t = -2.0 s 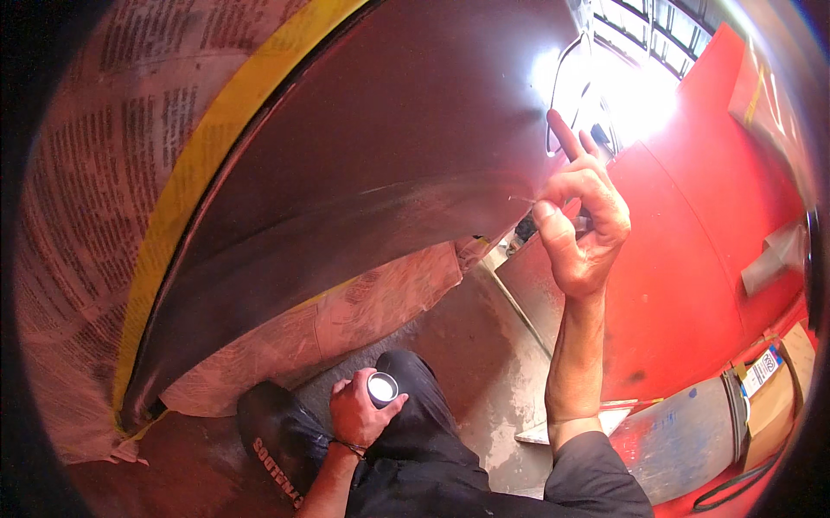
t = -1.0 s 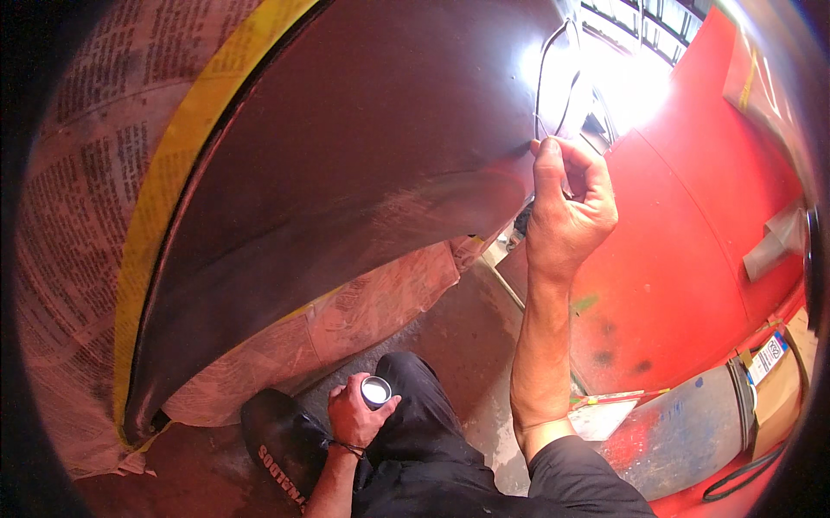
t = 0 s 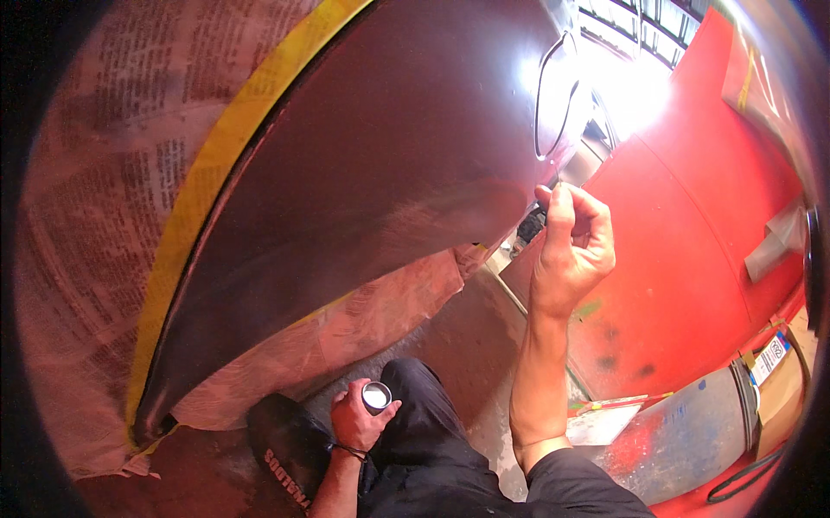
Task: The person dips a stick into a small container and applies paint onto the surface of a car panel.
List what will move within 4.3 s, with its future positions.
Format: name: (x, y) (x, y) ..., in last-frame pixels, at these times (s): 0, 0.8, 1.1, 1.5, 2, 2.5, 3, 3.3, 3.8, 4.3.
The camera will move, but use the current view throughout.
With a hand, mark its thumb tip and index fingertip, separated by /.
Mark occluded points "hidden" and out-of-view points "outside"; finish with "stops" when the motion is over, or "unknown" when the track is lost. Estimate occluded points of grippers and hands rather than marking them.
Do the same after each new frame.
small round paint container: (375, 396) (403, 366) (415, 384) (425, 386) (412, 394) (403, 372) (448, 333) (449, 342) (445, 335) (432, 361)
thin touch-up stick: (555, 176) (494, 264) (518, 285) (501, 312) (486, 302) (468, 318) (497, 325) (477, 338) (475, 335) (572, 169)
left hand: (399, 404)/(368, 383) (435, 380)/(392, 346) (441, 396)/(403, 365) (449, 402)/(414, 368) (437, 411)/(400, 376) (435, 386)/(394, 350) (479, 351)/(436, 300) (473, 351)/(438, 307) (470, 352)/(434, 308) (462, 379)/(420, 340)
right hand: (559, 192)/(560, 189) (508, 275)/(513, 273) (523, 295)/(523, 296) (505, 316)/(503, 317) (490, 308)/(488, 310) (477, 324)/(479, 322) (513, 327)/(520, 320) (492, 342)/(502, 333) (488, 342)/(499, 332) (577, 186)/(577, 180)

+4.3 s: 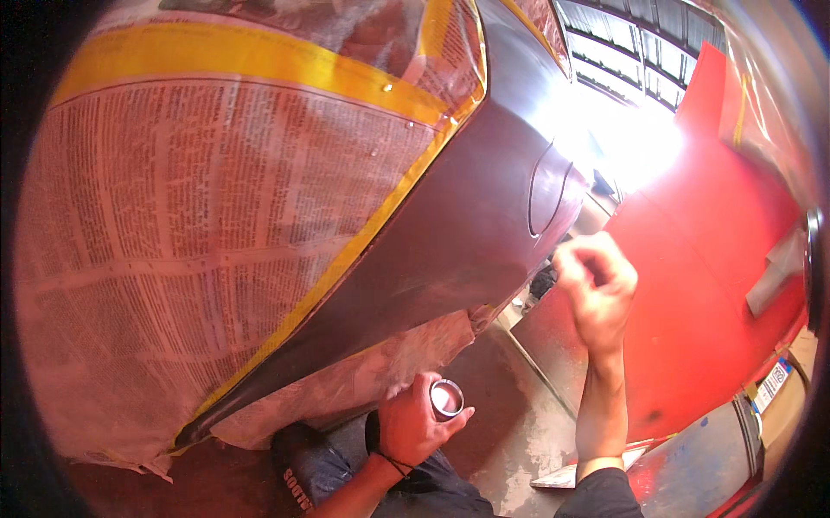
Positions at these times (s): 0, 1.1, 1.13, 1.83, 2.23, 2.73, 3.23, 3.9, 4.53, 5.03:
small round paint container: (445, 398) (412, 440) (412, 440) (409, 440) (402, 439) (449, 388) (502, 349) (477, 367) (434, 406) (415, 432)
thin touch-up stick: (554, 249) (562, 160) (562, 160) (557, 157) (577, 237) (519, 330) (534, 344) (517, 338) (489, 377) (550, 208)
left hand: (469, 413)/(436, 380) (433, 451)/(408, 428) (432, 451)/(408, 428) (430, 450)/(404, 427) (425, 447)/(398, 425) (475, 400)/(443, 370) (520, 363)/(497, 328) (499, 381)/(472, 348) (459, 416)/(428, 390) (438, 441)/(412, 417)
right hand: (557, 262)/(557, 256) (565, 167)/(571, 165) (564, 166)/(570, 164) (562, 165)/(568, 160) (580, 248)/(579, 245) (533, 334)/(535, 329) (543, 346)/(547, 340) (528, 342)/(533, 337) (497, 379)/(498, 376) (559, 218)/(558, 216)

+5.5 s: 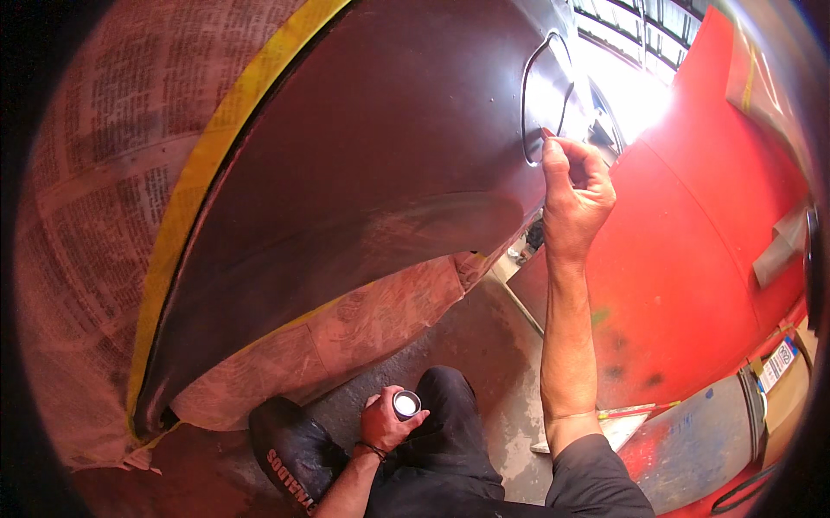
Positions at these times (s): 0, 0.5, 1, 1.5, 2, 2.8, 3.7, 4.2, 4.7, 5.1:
thin touch-up stick: (542, 136) (543, 138) (537, 139) (534, 142) (553, 152) (528, 159) (545, 152) (539, 154) (534, 157) (559, 156)
right hand: (551, 144)/(551, 140) (551, 148)/(550, 145) (545, 147)/(546, 142) (542, 147)/(542, 142) (556, 163)/(556, 161) (535, 169)/(537, 165) (549, 163)/(549, 163) (543, 165)/(545, 162) (538, 167)/(541, 162) (558, 175)/(560, 174)

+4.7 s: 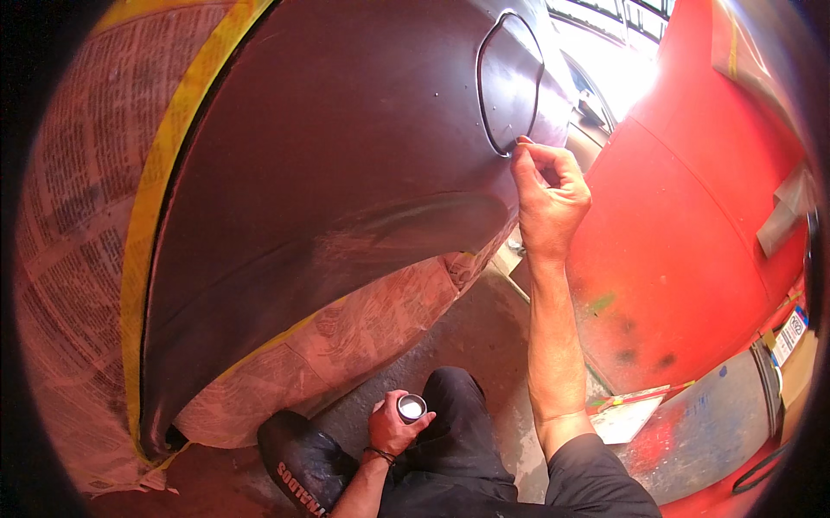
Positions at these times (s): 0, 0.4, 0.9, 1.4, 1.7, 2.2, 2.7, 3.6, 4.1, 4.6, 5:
small round paint container: (411, 408) (405, 406) (421, 380) (456, 347) (450, 341) (416, 394) (389, 412) (366, 422) stops
thin touch-up stick: (514, 142) (540, 139) (489, 280) (472, 337) (467, 343) (481, 324) (541, 177) (500, 135) (496, 99) stops
left hand: (434, 416)/(403, 393) (430, 413)/(399, 392) (450, 392)/(415, 363) (470, 359)/(447, 321) (474, 354)/(443, 317) (444, 403)/(410, 379) (414, 420)/(383, 398) (391, 428)/(359, 408) stops
right hand: (519, 152)/(522, 147) (541, 158)/(543, 157) (504, 287)/(509, 283) (488, 340)/(491, 334) (485, 344)/(489, 336) (492, 327)/(494, 322) (551, 185)/(546, 182) (516, 142)/(517, 139) (508, 114)/(512, 112) stops

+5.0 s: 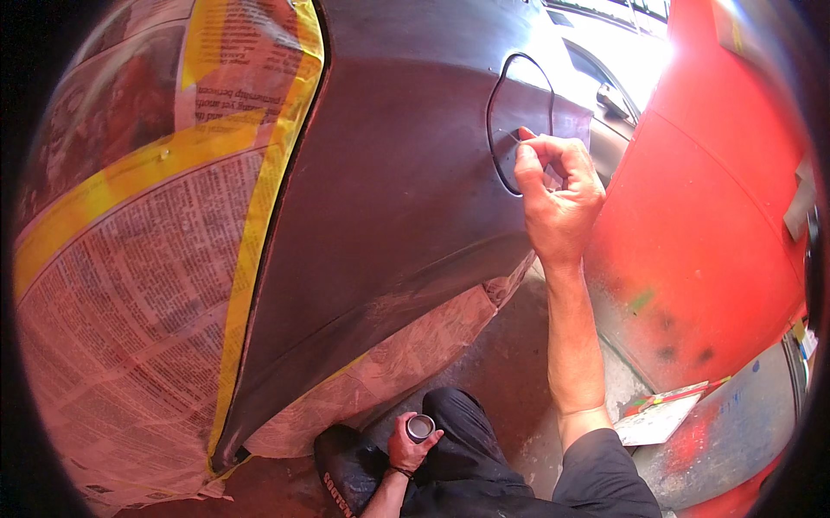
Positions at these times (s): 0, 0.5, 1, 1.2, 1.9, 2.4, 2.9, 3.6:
thin touch-up stick: (514, 140) (519, 140) (518, 141) (546, 133) (546, 151) (544, 151) stops
right hand: (524, 149)/(527, 146) (527, 151)/(530, 146) (527, 152)/(528, 148) (553, 151)/(555, 150) (552, 157)/(554, 153) (549, 157)/(550, 153) stops

